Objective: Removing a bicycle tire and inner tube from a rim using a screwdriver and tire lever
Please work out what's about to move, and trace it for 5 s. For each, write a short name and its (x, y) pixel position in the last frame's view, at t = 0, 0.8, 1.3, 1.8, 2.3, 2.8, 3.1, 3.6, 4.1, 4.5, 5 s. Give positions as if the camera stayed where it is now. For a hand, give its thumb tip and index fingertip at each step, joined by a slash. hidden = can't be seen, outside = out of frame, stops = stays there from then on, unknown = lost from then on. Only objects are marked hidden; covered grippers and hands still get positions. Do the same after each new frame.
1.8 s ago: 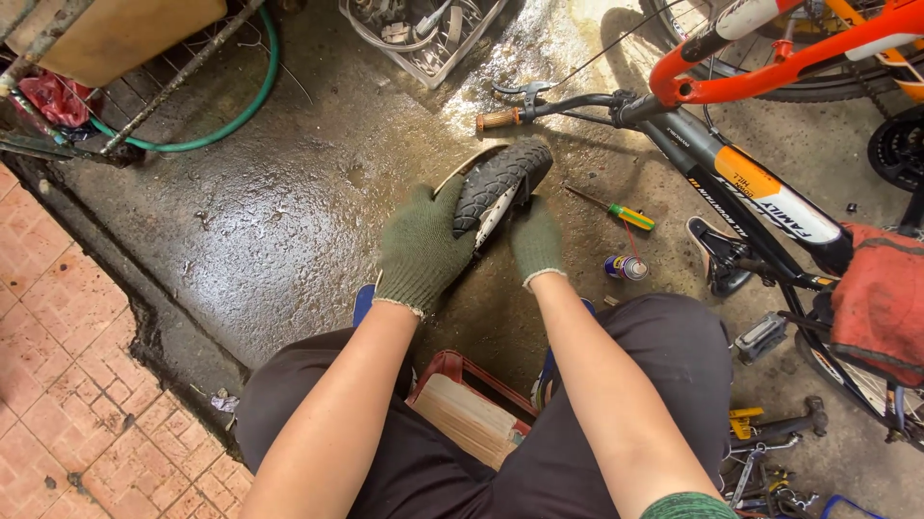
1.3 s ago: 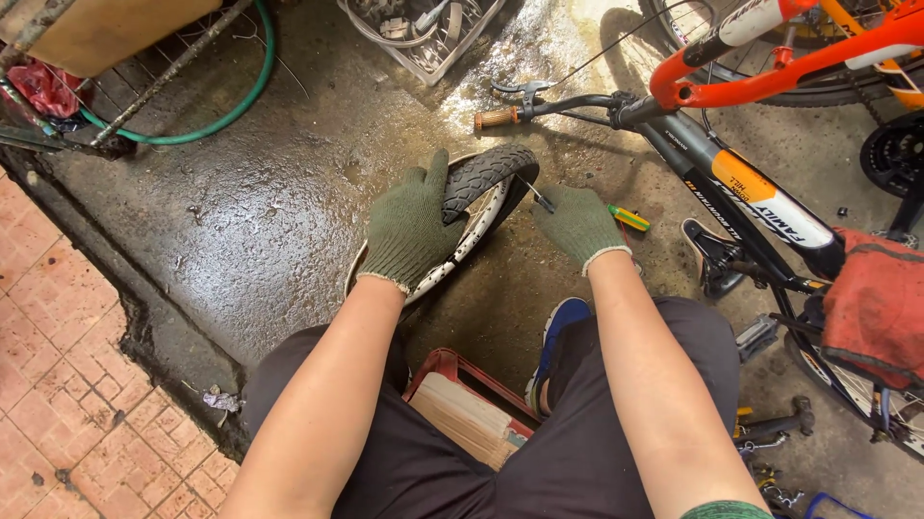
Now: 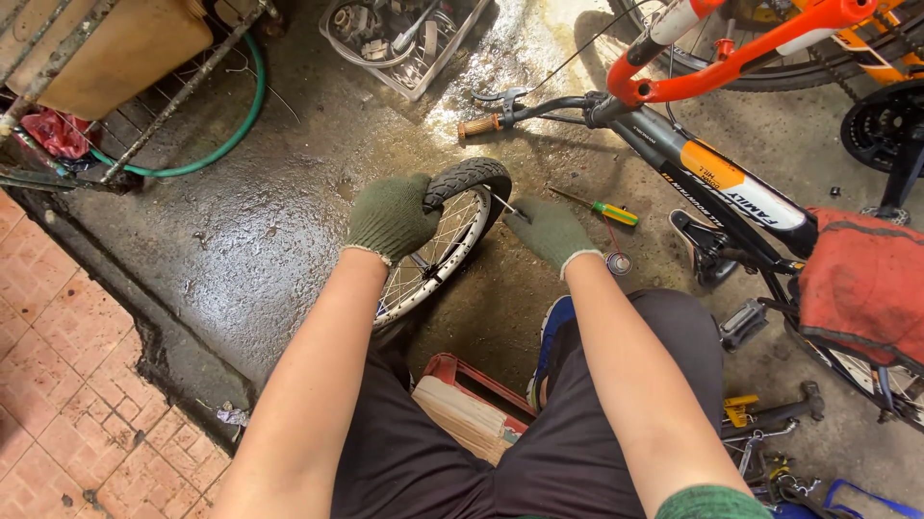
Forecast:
spoked wheel with black tire: (429, 252) (425, 258) (430, 261) (425, 251) (426, 247) (431, 247) (428, 243) (438, 253) (441, 256) (440, 258) (455, 256)
screwdriver with dark and orange handle: (513, 209) (518, 212) (518, 221) (500, 255) (486, 266) (481, 275) (476, 282) (499, 244) (494, 231) (485, 232) hidden
left hand: (435, 212)/(422, 200) (447, 228)/(423, 204) (443, 223)/(425, 197) (447, 214)/(435, 199) (475, 210)/(439, 176) (486, 219)/(451, 193) (474, 207)/(447, 187) (473, 199)/(453, 167) (463, 194)/(444, 166) (481, 202)/(454, 176) (499, 191)/(489, 169)
right hand: (511, 218)/(512, 211) (523, 222)/(529, 221) (522, 231)/(527, 228) (502, 269)/(511, 272) (497, 284)/(506, 287) (487, 290)/(492, 282) (475, 290)/(482, 291) (494, 248)/(495, 241) (493, 250)/(496, 235) (476, 235)/(474, 223) (449, 224)/(461, 207)

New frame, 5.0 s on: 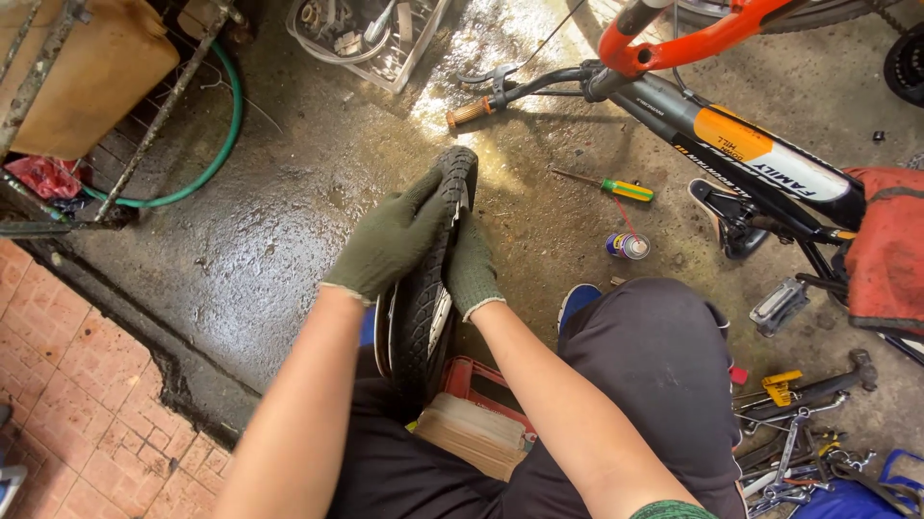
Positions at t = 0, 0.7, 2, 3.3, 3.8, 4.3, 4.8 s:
spoked wheel with black tire: (424, 277) (427, 266) (431, 266) (427, 258) (424, 262) (425, 265) (413, 270)
screwdriver with dark and orange handle: hidden hidden (479, 236) (452, 212) (481, 216) (518, 155) (504, 165)
left hand: (458, 198)/(449, 169) (434, 168)/(465, 142) (486, 181)/(486, 168) (475, 168)/(478, 157) (474, 179)/(473, 164) (474, 181)/(476, 161) (459, 192)/(460, 168)
right hand: (433, 225)/(445, 202) (467, 212)/(451, 207) (477, 254)/(476, 241) (440, 236)/(444, 220) (478, 224)/(476, 213) (528, 136)/(547, 134) (525, 145)/(556, 136)

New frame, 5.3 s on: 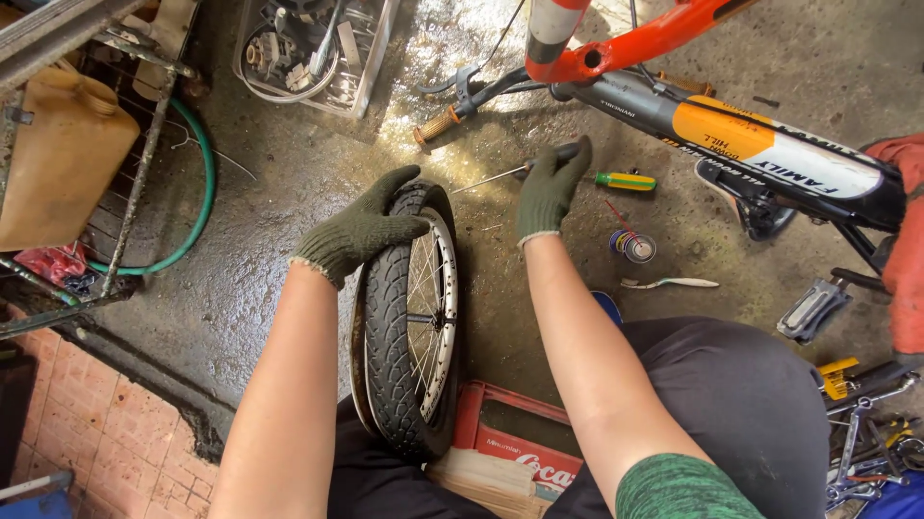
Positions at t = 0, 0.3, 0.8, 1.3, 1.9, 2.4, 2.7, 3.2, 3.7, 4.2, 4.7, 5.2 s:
screwdriver with dark and orange handle: (523, 169) (503, 179) (498, 205) (472, 222) (473, 153) (464, 185) (473, 196) (472, 183) (481, 160) (476, 156) (497, 181) (491, 217)
left hand: (434, 229)/(420, 171) (435, 226)/(417, 168) (430, 221)/(413, 166) (425, 219)/(405, 165) (425, 219)/(407, 168) (430, 222)/(412, 172) (433, 223)/(426, 176) (441, 232)/(436, 187) (448, 233)/(441, 186) (443, 235)/(437, 186) (418, 233)/(412, 186) (417, 231)/(413, 189)
right hand: (549, 144)/(585, 134) (533, 158)/(566, 149) (522, 194)/(558, 194) (487, 222)/(517, 227) (470, 137)/(490, 121) (466, 188)/(485, 171) (479, 202)/(496, 203) (490, 153)/(501, 161) (497, 119)/(515, 116) (500, 108)/(516, 105) (532, 143)/(555, 131) (514, 209)/(541, 205)

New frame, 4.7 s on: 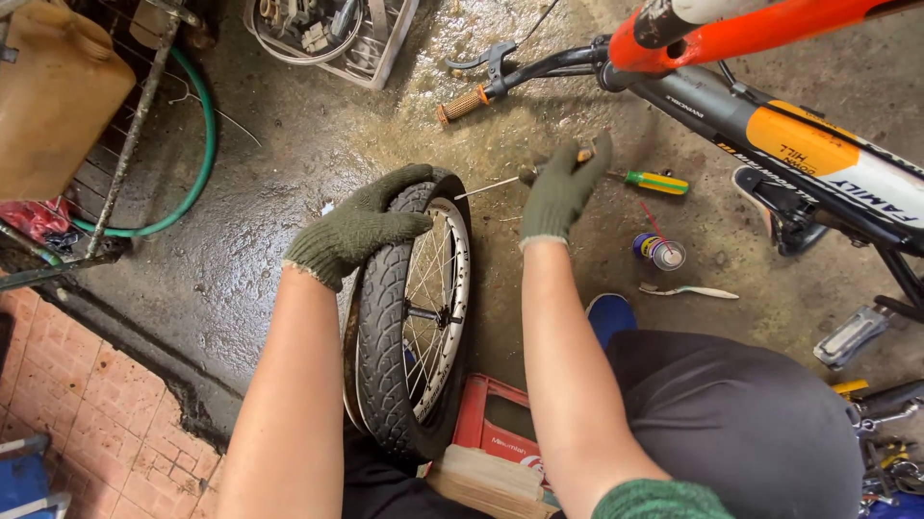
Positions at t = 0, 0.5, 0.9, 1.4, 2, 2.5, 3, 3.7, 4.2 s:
screwdriver with dark and orange handle: (525, 176) (516, 215) (506, 226) (471, 120) (477, 176) (527, 214) (487, 246) (433, 258) (470, 244)
left hand: (439, 227)/(436, 173) (438, 224)/(437, 176) (438, 224)/(438, 177) (415, 230)/(421, 178) (438, 227)/(435, 175) (430, 227)/(431, 179) (417, 226)/(416, 176) (394, 223)/(405, 183) (398, 221)/(407, 177)
right hand: (569, 140)/(595, 129) (541, 209)/(570, 208) (522, 208)/(554, 220) (461, 88)/(486, 69) (491, 153)/(497, 166) (568, 204)/(599, 198) (520, 245)/(543, 240) (460, 284)/(457, 273) (478, 249)/(510, 248)

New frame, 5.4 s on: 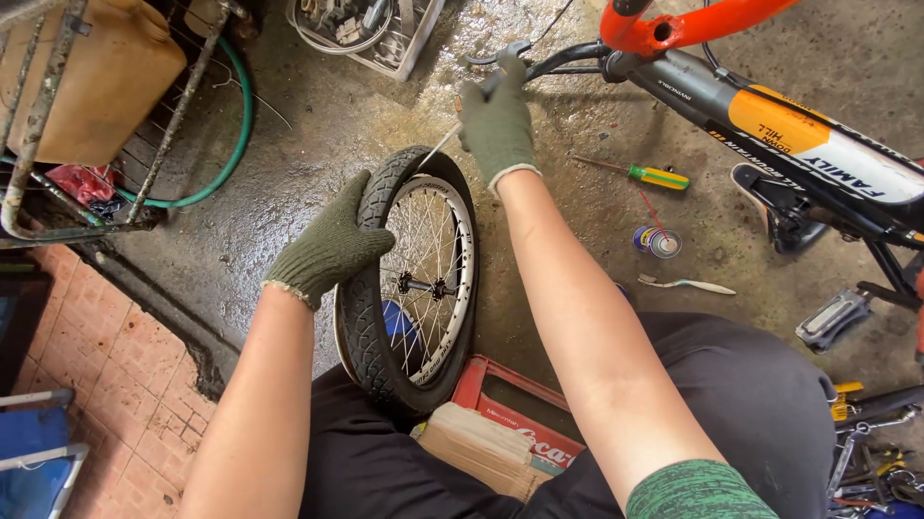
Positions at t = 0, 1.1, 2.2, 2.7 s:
screwdriver with dark and orange handle: (468, 118) (502, 167) (483, 212) (456, 145)
left hand: (385, 245)/(368, 174) (395, 231)/(376, 157) (404, 215)/(379, 163) (402, 218)/(379, 160)
right hand: (462, 94)/(493, 59) (504, 142)/(527, 124) (510, 202)/(518, 208) (437, 125)/(453, 119)

